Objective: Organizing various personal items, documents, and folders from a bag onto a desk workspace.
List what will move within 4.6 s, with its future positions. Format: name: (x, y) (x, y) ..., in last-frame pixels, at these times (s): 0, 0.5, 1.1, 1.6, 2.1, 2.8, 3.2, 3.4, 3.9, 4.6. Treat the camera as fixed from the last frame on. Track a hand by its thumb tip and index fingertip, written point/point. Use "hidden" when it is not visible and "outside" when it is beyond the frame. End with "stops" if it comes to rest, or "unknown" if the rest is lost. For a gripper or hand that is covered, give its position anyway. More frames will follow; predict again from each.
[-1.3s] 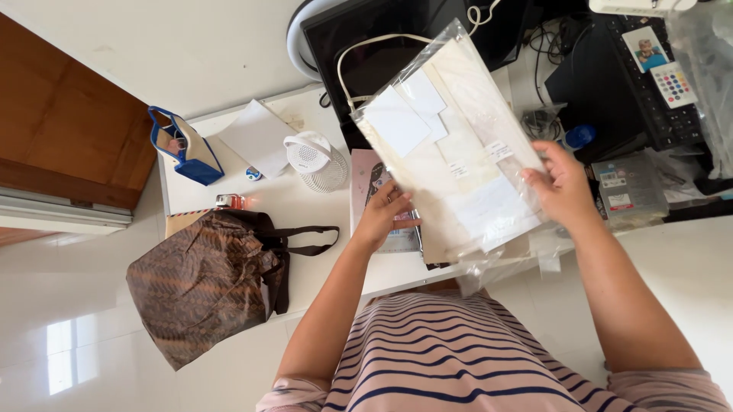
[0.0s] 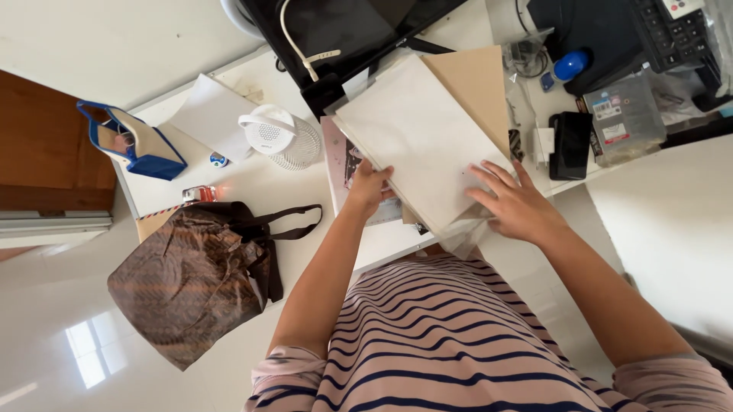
clear plastic sleeve of papers: (421, 147) (412, 132) (412, 134) (413, 135) (413, 132) (411, 133) stops
left hand: (392, 168)/(382, 158) (451, 201)/(450, 154) (429, 195)/(435, 174) (425, 212)/(434, 176) (424, 215)/(434, 176) (418, 213)/(430, 181) (418, 202)/(424, 174) (419, 207)/(426, 177) (416, 206)/(419, 172) (419, 195)/(421, 174)
right hand: (494, 223)/(472, 194) (456, 164)/(465, 167) (445, 200)/(450, 193) (446, 194)/(454, 190) (449, 188)/(457, 182) (450, 187)/(462, 181) (450, 188)/(463, 184) (450, 187)/(463, 185) stops

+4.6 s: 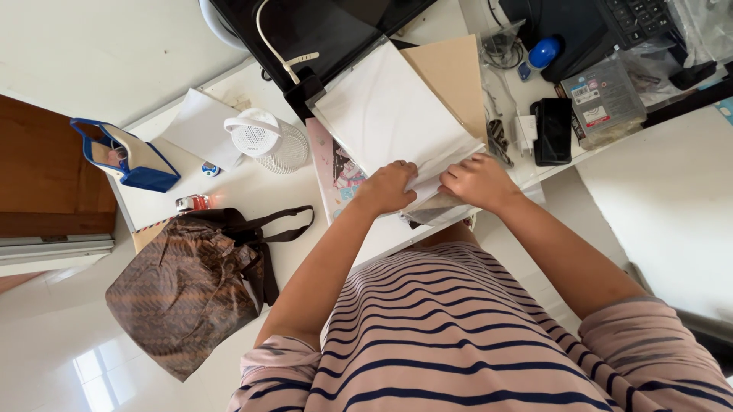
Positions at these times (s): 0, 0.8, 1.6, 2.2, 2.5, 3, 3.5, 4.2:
clear plastic sleeve of papers: (396, 130) (397, 131) (395, 129) (397, 129) (396, 129) (460, 61) (436, 122) (441, 126)
left hand: (412, 194)/(413, 174) (412, 197)/(414, 172) (413, 194)/(413, 181) (414, 198)/(414, 187) (415, 182)/(412, 176) (372, 111)/(301, 64) (366, 154)/(357, 139) (374, 152)/(365, 132)
right hand: (440, 180)/(452, 178) (439, 179)/(453, 179) (437, 184)/(452, 182) (442, 186)/(447, 184) (427, 227)/(434, 153) (537, 56)/(536, 44) (517, 106)/(519, 119) (521, 117)/(530, 111)

